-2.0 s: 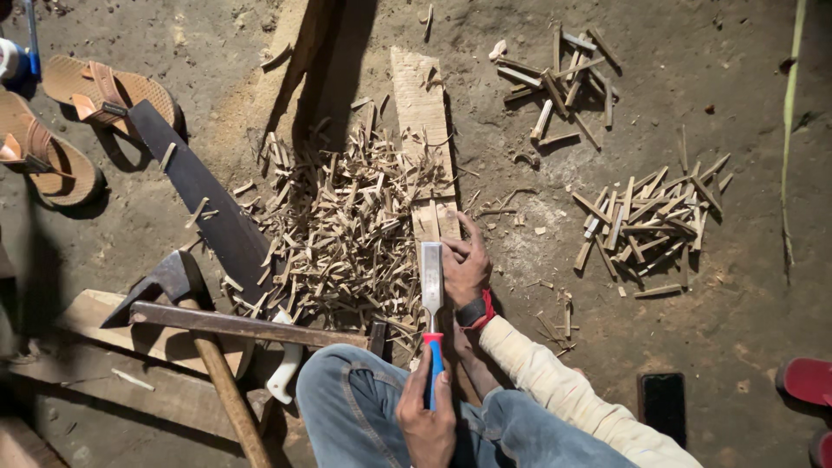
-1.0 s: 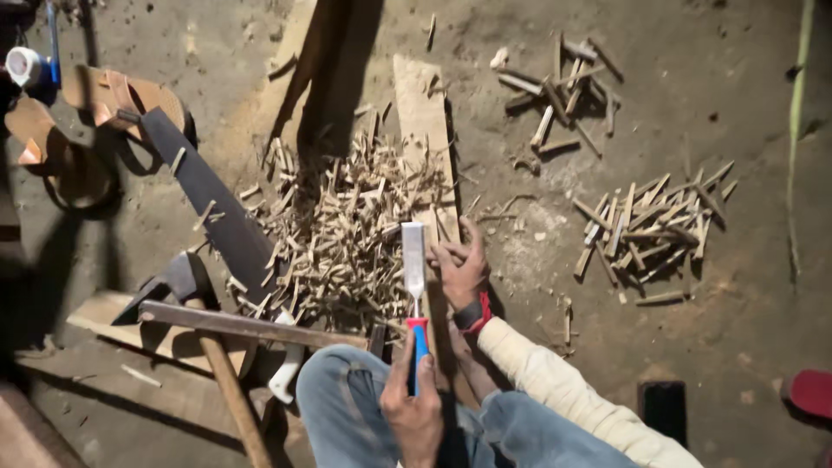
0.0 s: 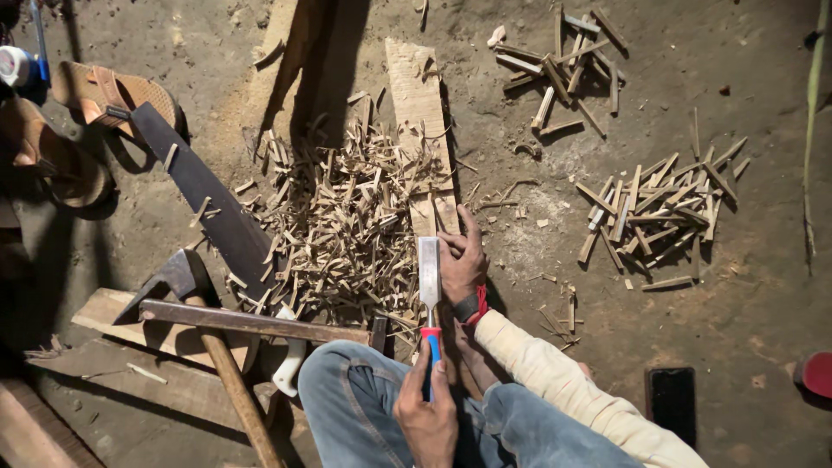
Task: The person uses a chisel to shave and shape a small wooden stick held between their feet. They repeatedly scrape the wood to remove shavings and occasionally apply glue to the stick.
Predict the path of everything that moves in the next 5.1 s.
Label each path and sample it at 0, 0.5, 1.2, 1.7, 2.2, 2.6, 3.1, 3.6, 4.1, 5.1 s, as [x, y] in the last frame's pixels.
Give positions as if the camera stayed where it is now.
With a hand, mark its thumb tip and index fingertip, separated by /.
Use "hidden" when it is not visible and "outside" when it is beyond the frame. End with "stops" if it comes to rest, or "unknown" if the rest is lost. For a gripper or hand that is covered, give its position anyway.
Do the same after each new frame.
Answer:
chisel with blue and red handle: [430, 321] [431, 291] [425, 321] [424, 289] [424, 302] [427, 291] [428, 281] [418, 248] [429, 298] [438, 318]
left hand: [440, 366]/[426, 342] [437, 330]/[426, 309] [431, 358]/[417, 336] [427, 340]/[418, 320] [429, 342]/[419, 321] [430, 329]/[420, 309] [431, 317]/[421, 297] [427, 298]/[408, 272] [440, 335]/[424, 316] [440, 363]/[429, 335]
right hand: [440, 241]/[466, 208] [436, 241]/[464, 209] [439, 244]/[468, 206] [440, 242]/[466, 208] [436, 242]/[464, 206] [436, 238]/[462, 203] [439, 235]/[465, 200] [450, 230]/[453, 211] [461, 219]/[461, 211] [446, 239]/[454, 218]

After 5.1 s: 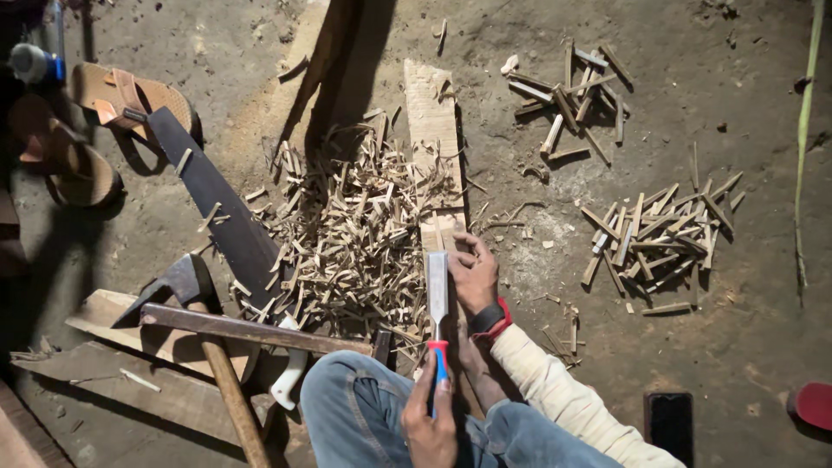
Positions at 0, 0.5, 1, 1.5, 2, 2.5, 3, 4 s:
chisel with blue and red handle: [438, 335] [437, 306] [435, 276] [418, 271] [425, 315] [439, 324] [439, 321] [406, 305]
small tapered wooden stick: [439, 239] [439, 236] [443, 217] [440, 234] [445, 245] [442, 241] stops
left hand: [440, 381]/[429, 352] [439, 347]/[429, 326] [436, 311]/[426, 285] [420, 317]/[413, 293] [425, 356]/[418, 329] [441, 368]/[431, 343] [444, 360]/[432, 337] [407, 348]/[398, 323]
right hand: [447, 256]/[456, 236] [446, 253]/[457, 230] [443, 225]/[455, 205] [444, 239]/[453, 224] [446, 248]/[447, 231] [447, 249]/[444, 240] [440, 247]/[439, 238] [447, 243]/[444, 233]

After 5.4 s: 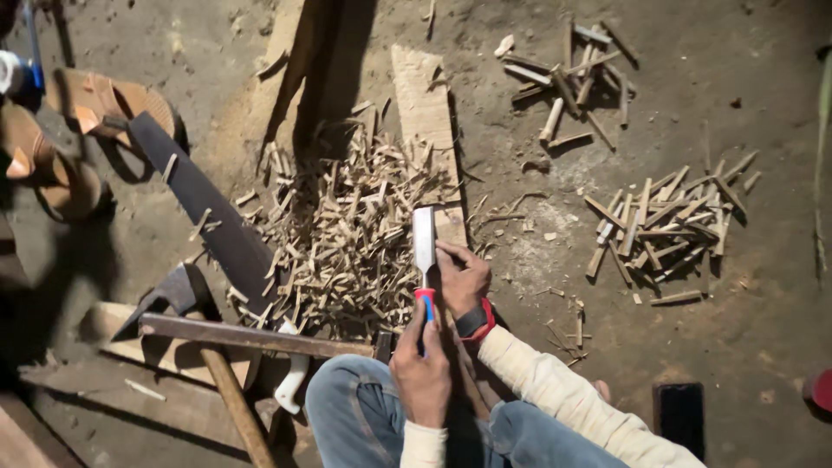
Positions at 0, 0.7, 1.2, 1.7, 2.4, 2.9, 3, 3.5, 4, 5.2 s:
chisel with blue and red handle: [425, 285] [427, 305] [425, 302] [429, 301] [413, 266] [356, 253] [353, 248] [387, 204] [390, 199] [434, 232]
small tapered wooden stick: [435, 241] [449, 241] [609, 232] hidden hidden hidden hidden hidden hidden hidden
small square-cut wooden stick: hidden hidden hidden hidden [443, 204] [438, 207] [443, 208] [449, 221] [449, 222] hidden
left hand: [428, 323]/[419, 300] [435, 346]/[418, 322] [437, 343]/[417, 319] [439, 338]/[421, 314] [432, 307]/[403, 272] [366, 225]/[318, 218] [360, 216]/[324, 205] [427, 174]/[399, 169] [436, 173]/[405, 163] [447, 222]/[452, 198]
right hand: [440, 251]/[440, 243] [465, 257]/[474, 234] [624, 231]/[634, 224] [543, 107]/[561, 96] [462, 209]/[470, 176] [455, 227]/[452, 210] [454, 229]/[451, 214] [457, 240]/[453, 223] [453, 244]/[449, 227] [451, 248]/[449, 228]

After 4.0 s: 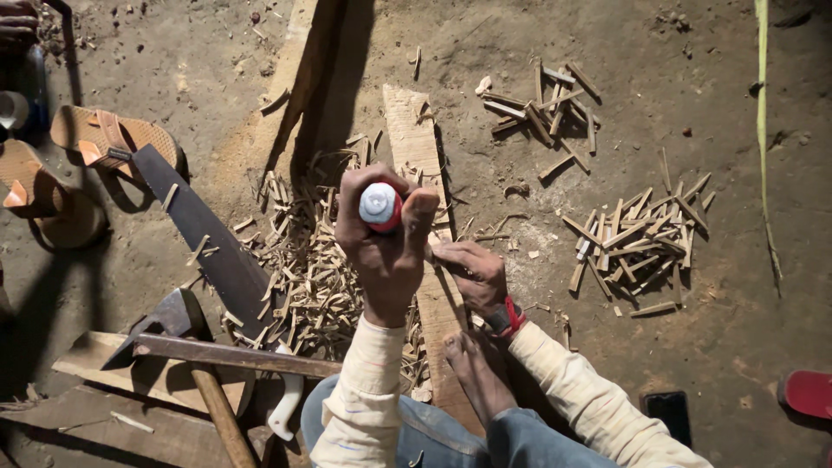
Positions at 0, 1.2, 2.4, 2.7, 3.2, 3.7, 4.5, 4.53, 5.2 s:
chisel with blue and red handle: [387, 216] [427, 248] [405, 245] [408, 260] [374, 273] [372, 272] [387, 249] [384, 250] [396, 240]
small square-cut wooden stick: [438, 244] hidden hidden hidden [428, 227] [431, 237] [429, 230] [429, 230] [435, 245]
left hand: [429, 191]/[400, 184] [439, 236]/[442, 217] [411, 246]/[421, 238] [411, 260]/[423, 244] [356, 272]/[374, 260] [330, 290]/[352, 257] [353, 251]/[379, 222] [349, 251]/[375, 224] [364, 229]/[391, 212]
right hand: [443, 266]/[438, 249] [441, 268]/[439, 250] [439, 260]/[435, 246] [432, 273]/[428, 257] [446, 238]/[449, 223] [447, 243]/[447, 226] [446, 241]/[446, 225] [446, 239]/[446, 225] [441, 261]/[439, 240]

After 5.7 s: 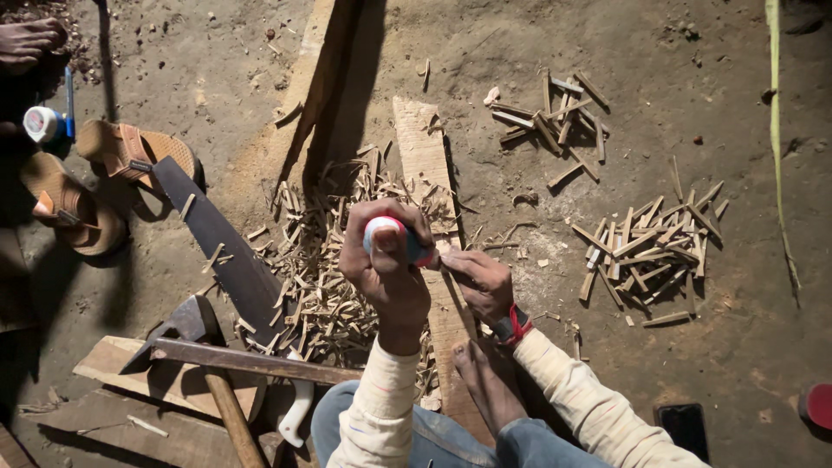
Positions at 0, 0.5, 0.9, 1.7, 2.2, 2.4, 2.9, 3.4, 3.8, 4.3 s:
chisel with blue and red handle: [407, 246] [414, 249] [441, 246] [447, 277] [373, 283] [372, 273] [391, 253] [397, 247] [406, 249] [424, 245]
small square-cut wooden stick: [443, 255] hidden hidden hidden [433, 239] [430, 242] [435, 251] [436, 252] hidden hidden
left hand: [376, 234]/[402, 219] [409, 245]/[427, 225] [449, 234]/[452, 227] [460, 271]/[458, 250] [337, 299]/[362, 272] [336, 277]/[363, 256] [368, 241]/[388, 228] [379, 234]/[400, 220] [416, 232]/[424, 227] [437, 230]/[438, 227]
right hand: [456, 275]/[448, 255] [457, 282]/[453, 261] [452, 281]/[453, 264] [450, 275]/[451, 262] [448, 246]/[448, 232] [447, 255]/[441, 237] [445, 261]/[440, 240] [452, 273]/[439, 249] [453, 284]/[445, 261] [452, 281]/[450, 266]

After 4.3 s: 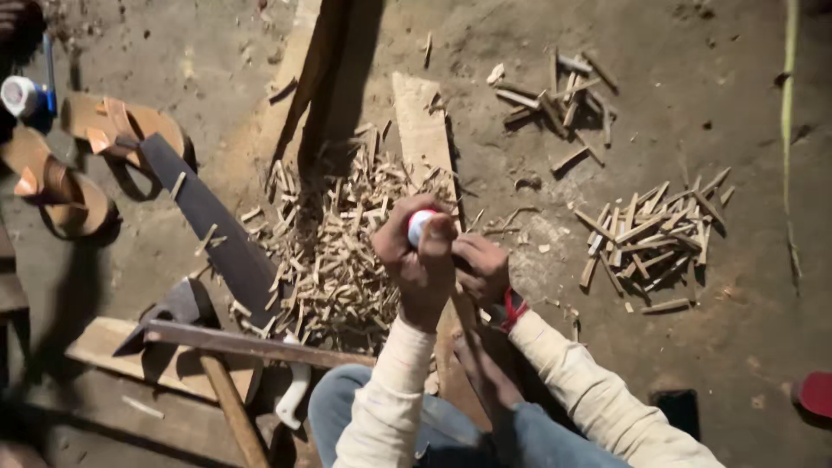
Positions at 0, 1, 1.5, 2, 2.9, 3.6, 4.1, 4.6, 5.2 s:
chisel with blue and red handle: [425, 229] [432, 266] [404, 312] [410, 348] [418, 352] [419, 341] [433, 339] [440, 340] [437, 307]
small square-cut wooden stick: hidden hidden [441, 230] [447, 221] [443, 244] [434, 245] [434, 243] [434, 246] [432, 238]
left hand: [439, 214]/[439, 211] [441, 267]/[443, 251] [378, 375]/[385, 338] [406, 411]/[394, 375] [412, 398]/[405, 380] [436, 399]/[407, 364] [444, 396]/[423, 359] [443, 386]/[432, 364] [443, 350]/[434, 334]
right hand: [451, 265]/[450, 250] [443, 276]/[448, 250] [453, 230]/[458, 197] [438, 253]/[439, 235] [454, 260]/[454, 247] [443, 264]/[436, 254] [442, 266]/[435, 257] [436, 266]/[428, 261] [437, 263]/[428, 259]

